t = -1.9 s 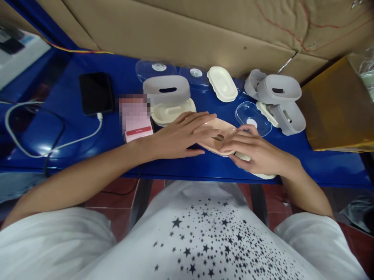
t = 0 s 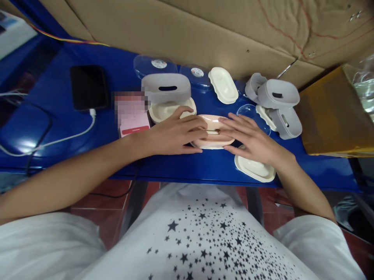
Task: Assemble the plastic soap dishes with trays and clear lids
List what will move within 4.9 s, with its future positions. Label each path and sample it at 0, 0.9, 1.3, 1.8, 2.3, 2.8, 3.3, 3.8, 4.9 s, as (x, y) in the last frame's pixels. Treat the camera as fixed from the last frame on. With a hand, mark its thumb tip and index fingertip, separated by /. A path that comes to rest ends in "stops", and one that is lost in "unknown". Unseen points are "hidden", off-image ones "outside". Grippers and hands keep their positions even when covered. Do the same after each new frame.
peach slotted soap tray: (213, 131) (216, 135) (216, 135) (214, 137) (216, 137) (224, 122) (240, 112) stops
clear lid with sticker: (254, 117) (250, 106) (228, 130) (215, 135) (217, 135) (226, 120) (242, 109) stops
cream soap dish base: (171, 110) (171, 110) (171, 110) (171, 110) (171, 110) (171, 110) (197, 124) (199, 126) (197, 136)
cream soap dish base: (255, 166) (255, 166) (255, 166) (255, 166) (255, 166) (255, 166) (256, 157) (247, 137) (240, 144)
left hand: (200, 146)/(205, 139) (202, 151)/(220, 136) (202, 151)/(225, 134) (204, 153)/(220, 122) (203, 151)/(221, 125) (200, 137)/(208, 114) (201, 149)/(213, 139) (195, 141)/(197, 121) (176, 103)/(174, 97)
right hand: (226, 148)/(216, 134) (265, 119)/(258, 104) (241, 123)/(230, 110) (223, 153)/(212, 133) (221, 154)/(212, 134) (231, 138)/(223, 118) (244, 151)/(237, 139) (247, 157)/(237, 135) (224, 149)/(216, 135)

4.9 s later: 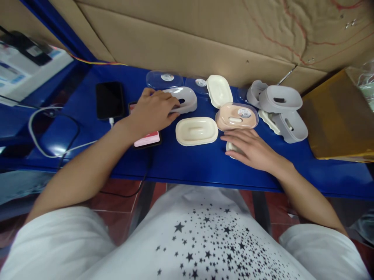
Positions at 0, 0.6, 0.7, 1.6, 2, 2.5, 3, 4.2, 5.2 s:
cream soap dish base: (197, 131) (197, 131) (197, 131) (207, 136) (206, 140) (208, 139) (209, 141) (179, 102) (174, 100)
gray slotted soap tray: (178, 100) (204, 124) (204, 125) (208, 136) (206, 140) (208, 138) (210, 141) (180, 103) (174, 99)
clear lid with sticker: (165, 80) (165, 80) (165, 80) (165, 80) (167, 82) (174, 101) (211, 134) (179, 98) (173, 93)
cream soap dish base: (241, 147) (249, 153) (250, 153) (257, 148) (257, 148) (257, 148) (257, 148) (253, 151) (201, 129)
left hand: (182, 111)/(180, 106) (198, 144)/(208, 125) (199, 145)/(210, 125) (203, 152)/(212, 126) (176, 100)/(172, 80) (187, 118)/(187, 95) (200, 155)/(219, 133) (182, 118)/(183, 89) (191, 139)/(198, 126)
right hand: (227, 153)/(219, 139) (229, 145)/(225, 125) (228, 146)/(223, 126) (226, 152)/(211, 145) (222, 158)/(209, 148) (224, 155)/(212, 145) (224, 156)/(217, 134) (250, 146)/(249, 146) (216, 106)/(218, 95)

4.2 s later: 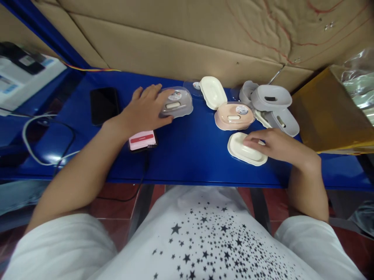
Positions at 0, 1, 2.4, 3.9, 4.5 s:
cream soap dish base: (173, 105) (166, 102) stops
gray slotted soap tray: (174, 105) (165, 101) stops
clear lid with sticker: (173, 100) (164, 96) stops
cream soap dish base: (247, 149) (196, 130) (200, 142) (205, 144) (202, 144)
gray slotted soap tray: (248, 93) (248, 93) (254, 91) (202, 144) (197, 144)
cream soap dish base: (213, 93) (206, 89) (207, 100) stops
left hand: (177, 120)/(177, 91) (187, 140)/(193, 127) (192, 152)/(197, 139) (195, 156)/(207, 136) (192, 158)/(205, 126)
right hand: (244, 144)/(243, 144) (209, 107)/(211, 96) (248, 95)/(250, 75) (234, 135)/(219, 124) (240, 106)/(237, 85)

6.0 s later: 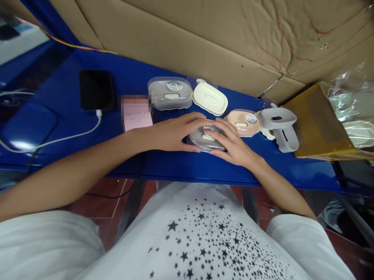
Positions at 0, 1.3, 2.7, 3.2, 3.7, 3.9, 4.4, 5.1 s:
cream soap dish base: (207, 138) hidden hidden (185, 114) stops
gray slotted soap tray: (207, 138) (189, 115) stops
clear lid with sticker: (208, 134) (190, 111) (187, 108) stops
cream soap dish base: (268, 133) (268, 133) (244, 136) (225, 164) (218, 155) (218, 154) (209, 150) (209, 148)
gray slotted soap tray: (286, 138) (281, 157) (251, 103) (230, 146) (224, 152) (222, 153) (215, 148) (215, 145)
gray slotted soap tray: (276, 118) (276, 118) (276, 118) (276, 118) (276, 118) (276, 118) (284, 139) (281, 132)
left hand: (199, 151)/(214, 123) (193, 133)/(212, 128) (207, 131)/(211, 118) (218, 163)/(217, 156) (207, 166)/(214, 162) (208, 173)/(213, 163) (198, 164)/(198, 155) (199, 159)/(202, 153)
right hand: (210, 152)/(203, 131) (276, 172)/(274, 167) (246, 154)/(245, 152) (236, 170)/(240, 155) (234, 167)/(229, 157) (234, 170)/(227, 158) (288, 144)/(292, 127) (264, 111)/(271, 103)

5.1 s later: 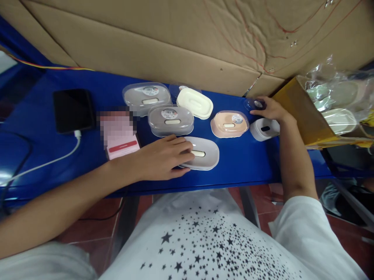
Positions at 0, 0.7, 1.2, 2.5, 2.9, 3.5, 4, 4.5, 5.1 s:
gray slotted soap tray: (171, 122) (171, 122) (171, 122) (172, 123) (159, 122) stops
clear lid with sticker: (171, 117) (171, 117) (171, 117) (171, 118) (157, 116) stops
cream soap dish base: (198, 154) (205, 154) (206, 157) hidden hidden hidden hidden hidden (240, 133)
gray slotted soap tray: (198, 153) (206, 153) (207, 154) (243, 132) stops
clear lid with sticker: (255, 107) (206, 150) (205, 150) (244, 129) stops
cream soap dish base: (195, 103) (195, 103) (195, 103) (194, 103) (201, 146) (194, 147) (205, 143) (199, 163) (195, 153)
clear lid with sticker: (178, 89) (178, 89) (178, 89) (178, 89) (178, 89) (196, 114) (196, 124) (201, 132) (192, 150)
left hand: (189, 166)/(192, 159) (188, 161)/(203, 138) (190, 164)/(204, 137) (180, 137)/(179, 132) (186, 146)/(189, 140) (185, 159)/(184, 152) (189, 154)/(189, 154) (186, 172)/(184, 173) (186, 158)/(199, 145)
right hand: (250, 109)/(256, 100) (207, 169)/(208, 137) (204, 167)/(200, 137) (201, 123)/(197, 112) (214, 147)/(205, 146) (208, 126)/(202, 116) (216, 144)/(203, 126) (210, 144)/(205, 128) (206, 161)/(197, 145)

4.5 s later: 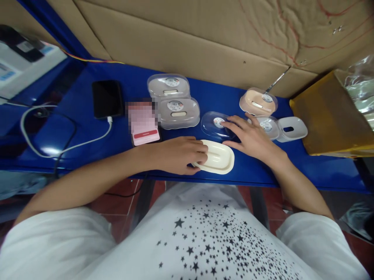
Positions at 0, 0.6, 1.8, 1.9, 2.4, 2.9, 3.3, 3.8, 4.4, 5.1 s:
cream soap dish base: (213, 157) (208, 148) (206, 149) (206, 149) (202, 149) (204, 147) (208, 145) (212, 140) (217, 136) (217, 138)
clear lid with sticker: (218, 126) (207, 143) (204, 145) (204, 145) (200, 145) (202, 144) (207, 142) (213, 136) (220, 132) (219, 133)
left hand: (200, 165)/(197, 165) (200, 151)/(214, 139) (200, 163)/(217, 139) (200, 163)/(218, 140) (196, 160)/(217, 138) (201, 159)/(217, 136) (204, 158)/(217, 128) (203, 150)/(216, 130) (204, 146)/(218, 130) (203, 146)/(217, 134)
right hand: (225, 140)/(221, 123) (220, 156)/(212, 139) (219, 157)/(204, 150) (219, 157)/(205, 150) (219, 155)/(206, 149) (219, 155)/(205, 140) (222, 155)/(210, 134) (222, 151)/(215, 125) (218, 148)/(215, 123) (221, 151)/(218, 123)

